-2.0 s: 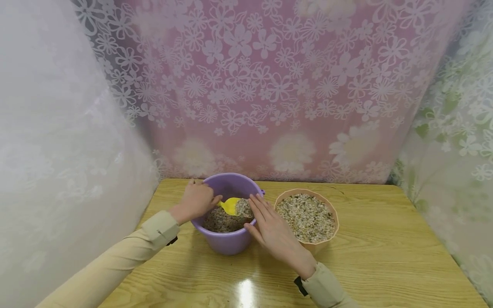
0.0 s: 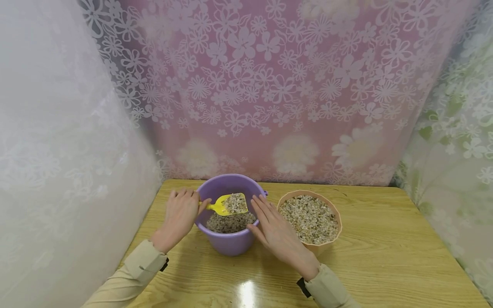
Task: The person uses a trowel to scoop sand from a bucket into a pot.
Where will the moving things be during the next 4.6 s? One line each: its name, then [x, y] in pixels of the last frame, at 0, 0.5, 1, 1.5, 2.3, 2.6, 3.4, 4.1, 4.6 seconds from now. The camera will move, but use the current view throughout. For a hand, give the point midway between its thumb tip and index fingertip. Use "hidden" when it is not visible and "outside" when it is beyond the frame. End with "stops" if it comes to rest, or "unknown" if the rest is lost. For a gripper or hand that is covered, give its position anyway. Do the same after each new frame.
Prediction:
yellow trowel with blue handle: [220, 205] [220, 202] [245, 191] [283, 191] [303, 204] [306, 203] [298, 196] [281, 193] [274, 189]
left hand: [208, 202] [209, 199] [234, 187] [272, 185] [297, 196] [303, 195] [295, 187] [276, 178] [266, 177]
right hand: [256, 212] [273, 207] [324, 207] [334, 217] stops

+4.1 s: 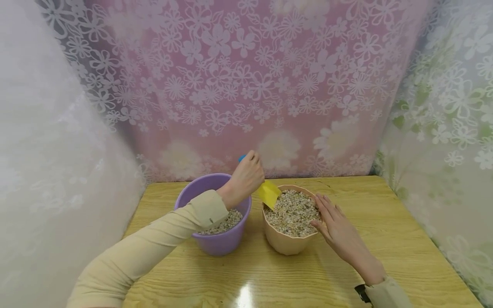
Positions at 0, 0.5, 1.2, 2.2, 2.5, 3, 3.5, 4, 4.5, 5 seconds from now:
yellow trowel with blue handle: [264, 190] [257, 186] [212, 187] [200, 214] [200, 215] [204, 218] [214, 218] [218, 210] [210, 200] [201, 201]
left hand: [258, 175] [248, 175] [203, 181] [201, 197] [201, 198] [202, 204] [213, 208] [212, 201] [202, 196] [190, 199]
right hand: [317, 210] [317, 210] [267, 206] [239, 211] stops

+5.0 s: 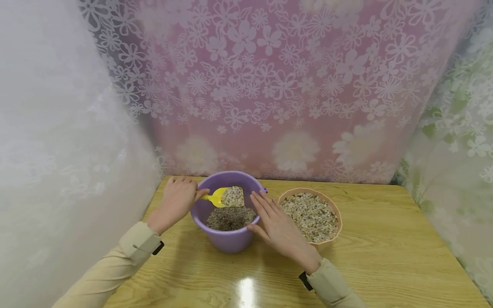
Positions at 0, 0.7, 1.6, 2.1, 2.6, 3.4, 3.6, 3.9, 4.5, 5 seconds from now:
yellow trowel with blue handle: [216, 198] [213, 203] [235, 193] [269, 192] [290, 203] [297, 211] [296, 211] [296, 210] stops
left hand: [206, 196] [204, 200] [225, 192] [260, 187] [282, 195] [294, 203] [294, 202] [294, 200] stops

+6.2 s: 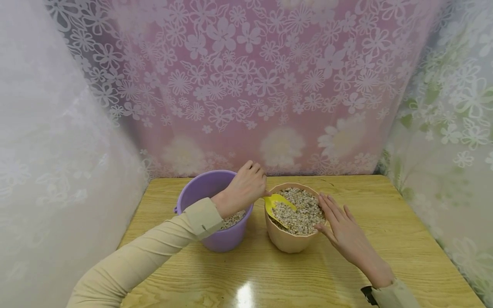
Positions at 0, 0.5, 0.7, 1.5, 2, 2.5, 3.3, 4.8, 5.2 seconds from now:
yellow trowel with blue handle: [270, 201] [268, 198] [267, 196] [265, 192] [265, 190] [265, 188] [269, 185] [265, 175] [252, 177]
left hand: [268, 189] [267, 183] [265, 182] [264, 178] [265, 176] [265, 174] [268, 167] [258, 159] [243, 167]

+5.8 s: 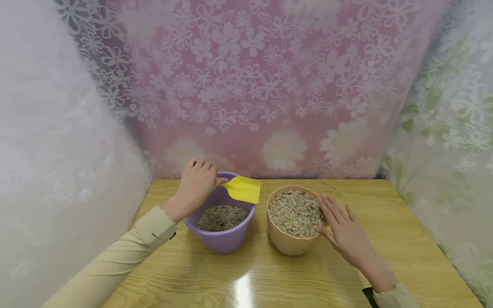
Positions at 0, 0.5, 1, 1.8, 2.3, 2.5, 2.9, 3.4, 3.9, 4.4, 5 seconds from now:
yellow trowel with blue handle: [233, 187] [210, 195] [208, 204] [214, 206] [220, 206] [222, 208] [224, 213] [224, 213] [223, 207] [212, 200] [207, 201]
left hand: [224, 179] [204, 186] [204, 188] [217, 190] [224, 190] [225, 190] [222, 196] [220, 202] [216, 200] [203, 197] [197, 198]
right hand: [320, 213] [269, 210] [247, 210] stops

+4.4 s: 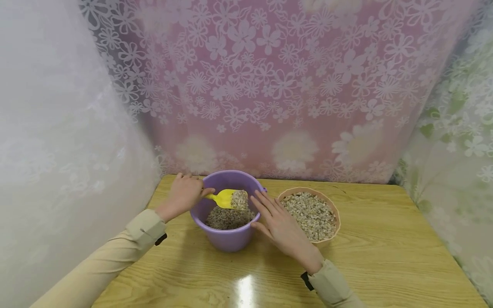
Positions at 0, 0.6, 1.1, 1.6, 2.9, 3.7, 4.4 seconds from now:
yellow trowel with blue handle: [221, 198] [217, 199] [219, 198] [232, 194] [288, 203] [292, 207] [285, 201]
left hand: [213, 195] [207, 195] [208, 195] [223, 190] [281, 195] [289, 195] [286, 184]
right hand: [257, 210] [258, 209] [300, 210] [329, 217] [334, 217] stops

